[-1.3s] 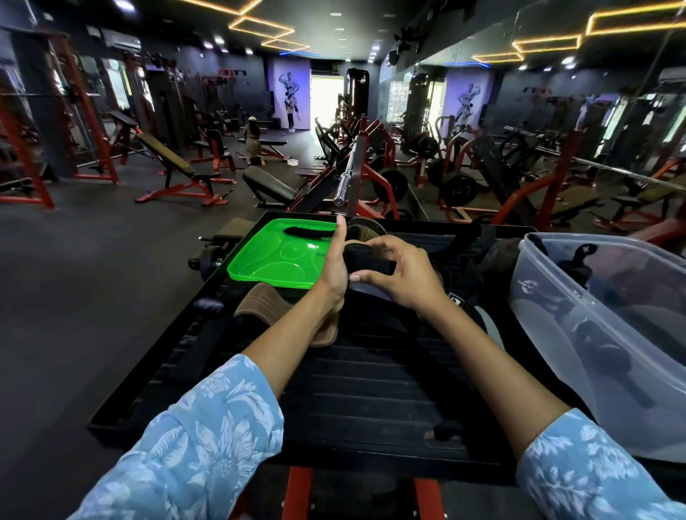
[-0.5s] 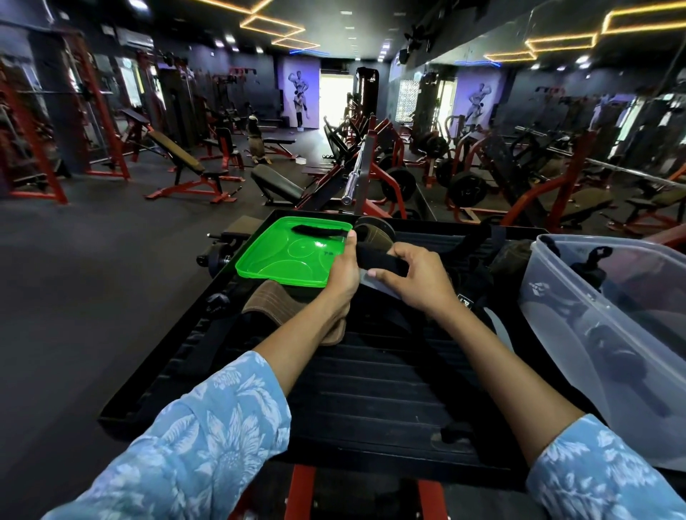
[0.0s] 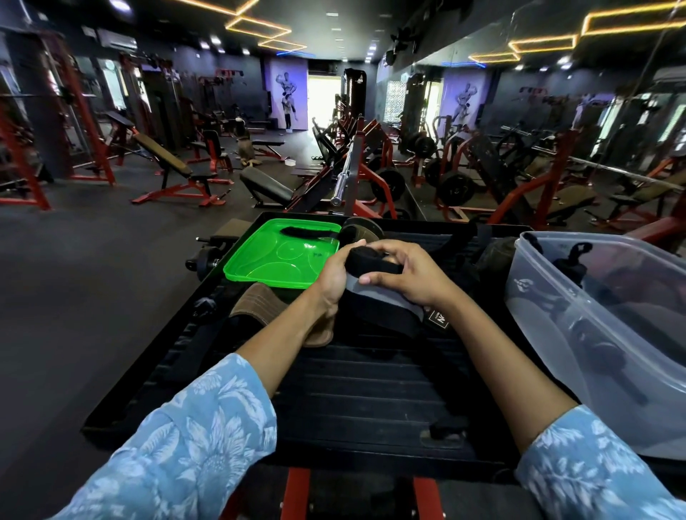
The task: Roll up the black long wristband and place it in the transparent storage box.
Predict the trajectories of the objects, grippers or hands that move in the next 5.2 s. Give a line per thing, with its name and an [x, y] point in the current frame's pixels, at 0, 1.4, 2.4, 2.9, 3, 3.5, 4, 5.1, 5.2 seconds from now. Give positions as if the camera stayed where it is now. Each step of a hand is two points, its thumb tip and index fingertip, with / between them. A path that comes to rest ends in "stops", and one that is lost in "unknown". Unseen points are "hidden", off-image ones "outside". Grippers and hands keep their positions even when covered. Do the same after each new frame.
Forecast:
black wristband with grey stripe: [373, 282] [365, 280] [362, 272] [362, 280] [365, 278] [370, 279] [365, 273] [361, 276] [360, 275]
left hand: [358, 243]/[380, 259] [355, 222]/[391, 257] [347, 236]/[377, 250] [334, 231]/[386, 262] [333, 232]/[381, 263] [353, 215]/[375, 252] [344, 223]/[381, 260] [337, 225]/[373, 259] [335, 225]/[356, 257]
right hand: [359, 284]/[356, 257] [356, 279]/[355, 256] [353, 272]/[370, 271] [353, 273]/[348, 267] [353, 273]/[358, 273] [352, 259]/[368, 265] [366, 269]/[384, 263] [347, 273]/[363, 268] [348, 272]/[364, 268]

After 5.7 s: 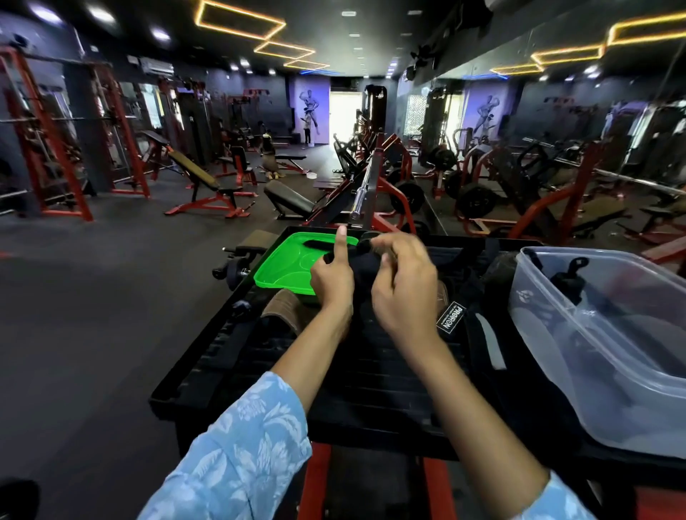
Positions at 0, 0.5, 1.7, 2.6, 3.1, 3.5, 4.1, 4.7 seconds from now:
black wristband with grey stripe: [363, 268] [325, 267] [312, 284] [351, 302] [457, 286] [512, 282] [534, 294] [551, 275]
left hand: [341, 226]/[351, 265] [304, 232]/[328, 272] [292, 247]/[317, 271] [350, 311]/[342, 311] [469, 303]/[463, 305] [513, 319]/[501, 308] [540, 326]/[522, 253] [566, 303]/[554, 266]
right hand: [386, 258]/[374, 243] [319, 293]/[334, 264] [292, 272]/[313, 312] [351, 280]/[371, 289] [481, 212]/[495, 209] [504, 325]/[503, 241] [532, 330]/[527, 247] [544, 321]/[558, 225]

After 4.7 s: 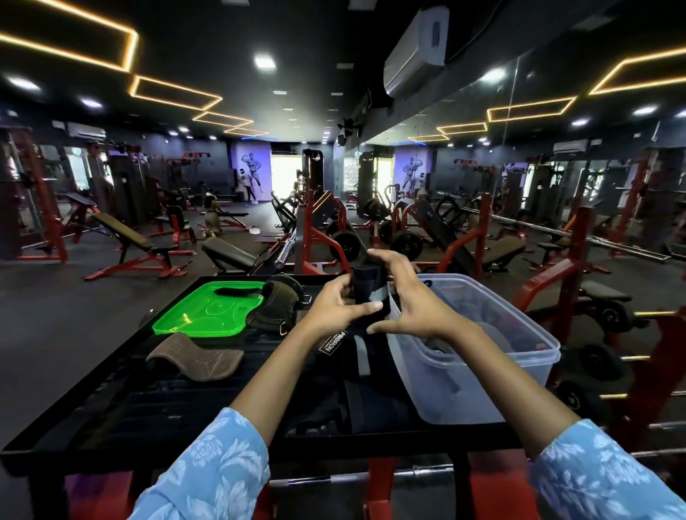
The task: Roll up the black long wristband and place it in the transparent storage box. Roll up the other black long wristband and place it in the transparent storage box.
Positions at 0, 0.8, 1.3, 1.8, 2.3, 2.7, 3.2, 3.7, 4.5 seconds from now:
black wristband with grey stripe: [370, 289] [449, 274] [425, 287] [417, 281] [415, 279] [414, 277] [435, 282] [425, 321] [414, 328]
black spring hand gripper: hidden [443, 345] [442, 347] [455, 328] [426, 322] [425, 319] [420, 311] stops
left hand: [383, 310]/[375, 283] [462, 303]/[445, 282] [440, 305]/[427, 290] [436, 297]/[419, 285] [435, 293]/[418, 281] [434, 293]/[417, 279] [454, 293]/[424, 278] [410, 303]/[401, 284] [403, 300]/[398, 296]
right hand: [366, 325]/[368, 253] [453, 232]/[468, 237] [422, 338]/[443, 333] [446, 337]/[458, 335] [427, 321]/[432, 312] [427, 316]/[435, 284] [423, 245]/[431, 261] [414, 326]/[421, 314] [428, 334]/[424, 330]

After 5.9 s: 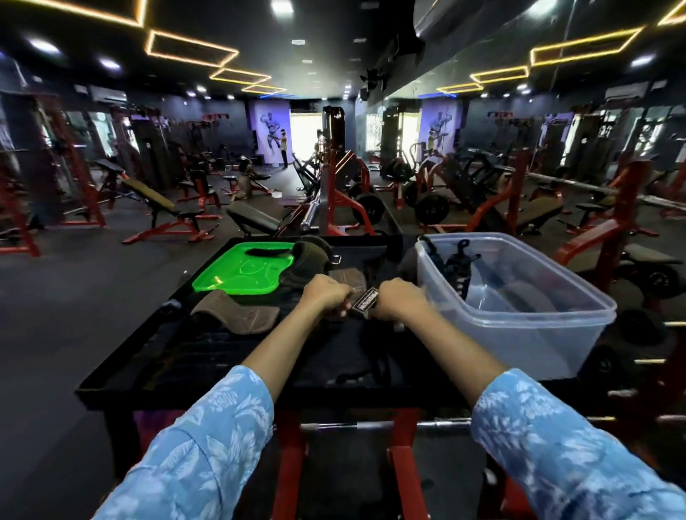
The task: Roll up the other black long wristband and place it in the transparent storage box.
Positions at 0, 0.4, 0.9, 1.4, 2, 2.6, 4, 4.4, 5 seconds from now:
black wristband with grey stripe: [372, 314] [365, 324] [343, 297] [320, 318] [299, 319] [289, 301] [304, 323] [304, 321] [317, 319]
left hand: [353, 293]/[349, 306] [368, 294]/[361, 307] [333, 276]/[339, 273] [315, 269]/[319, 269] [322, 254]/[300, 275] [282, 247]/[287, 256] [288, 253]/[279, 250] [303, 232]/[307, 230] [311, 249]/[312, 253]
right hand: [366, 312]/[380, 301] [365, 307]/[398, 301] [333, 315]/[350, 308] [318, 376]/[323, 356] [334, 320]/[347, 275] [371, 279]/[364, 280] [298, 245]/[306, 256] [308, 222]/[310, 238] [316, 255]/[316, 251]

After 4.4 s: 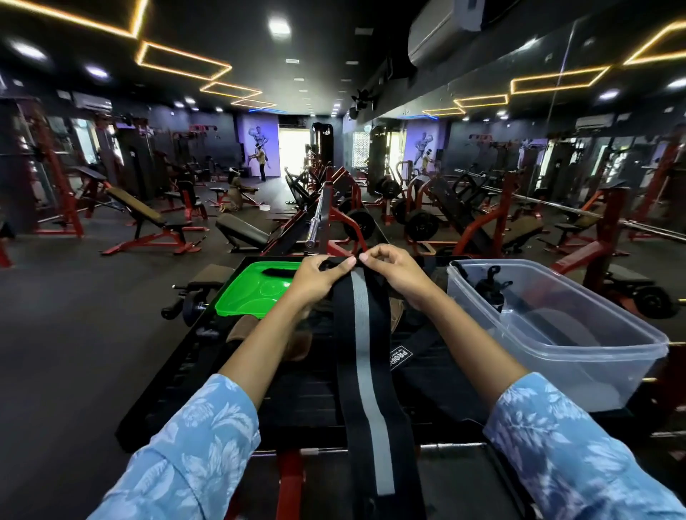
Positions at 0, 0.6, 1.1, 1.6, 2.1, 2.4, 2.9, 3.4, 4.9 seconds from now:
black wristband with grey stripe: [366, 354] [363, 352] [362, 347] [370, 345] [371, 344] [370, 346] [375, 343] [366, 316] [343, 264]
left hand: [354, 260]/[356, 258] [350, 274]/[351, 279] [349, 282]/[347, 278] [351, 270]/[353, 273] [355, 280]/[349, 269] [350, 281]/[353, 274] [348, 280]/[354, 279] [335, 281]/[335, 266] [347, 259]/[347, 269]
right hand: [359, 250]/[360, 266] [352, 280]/[354, 276] [357, 276]/[350, 278] [361, 273]/[356, 267] [357, 277]/[352, 272] [356, 278]/[352, 270] [358, 281]/[353, 275] [361, 266]/[371, 255] [338, 276]/[347, 268]

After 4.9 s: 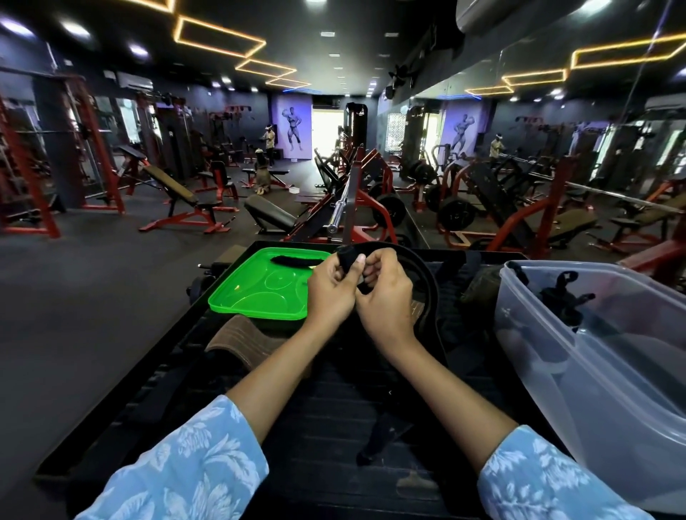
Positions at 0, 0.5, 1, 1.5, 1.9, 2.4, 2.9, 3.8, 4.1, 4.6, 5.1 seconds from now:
black wristband with grey stripe: [359, 259] [354, 255] [351, 257] [350, 262] [345, 262] [355, 277] [369, 271] [345, 263] [348, 260] [344, 262] [343, 262]
left hand: [365, 253]/[364, 265] [359, 260]/[363, 258] [356, 258]/[356, 259] [364, 263]/[367, 262] [355, 254]/[344, 266] [351, 271]/[345, 277] [365, 273]/[355, 273] [360, 274]/[362, 270] [357, 262]/[360, 259] [362, 266]/[366, 257] [349, 252]/[350, 255]
right hand: [352, 275]/[365, 265] [352, 277]/[348, 266] [356, 268]/[357, 266] [359, 281]/[352, 276] [348, 286]/[353, 281] [361, 294]/[376, 281] [354, 305]/[351, 299] [341, 297]/[340, 272] [340, 292]/[338, 270] [338, 297]/[342, 282] [341, 292]/[342, 279]

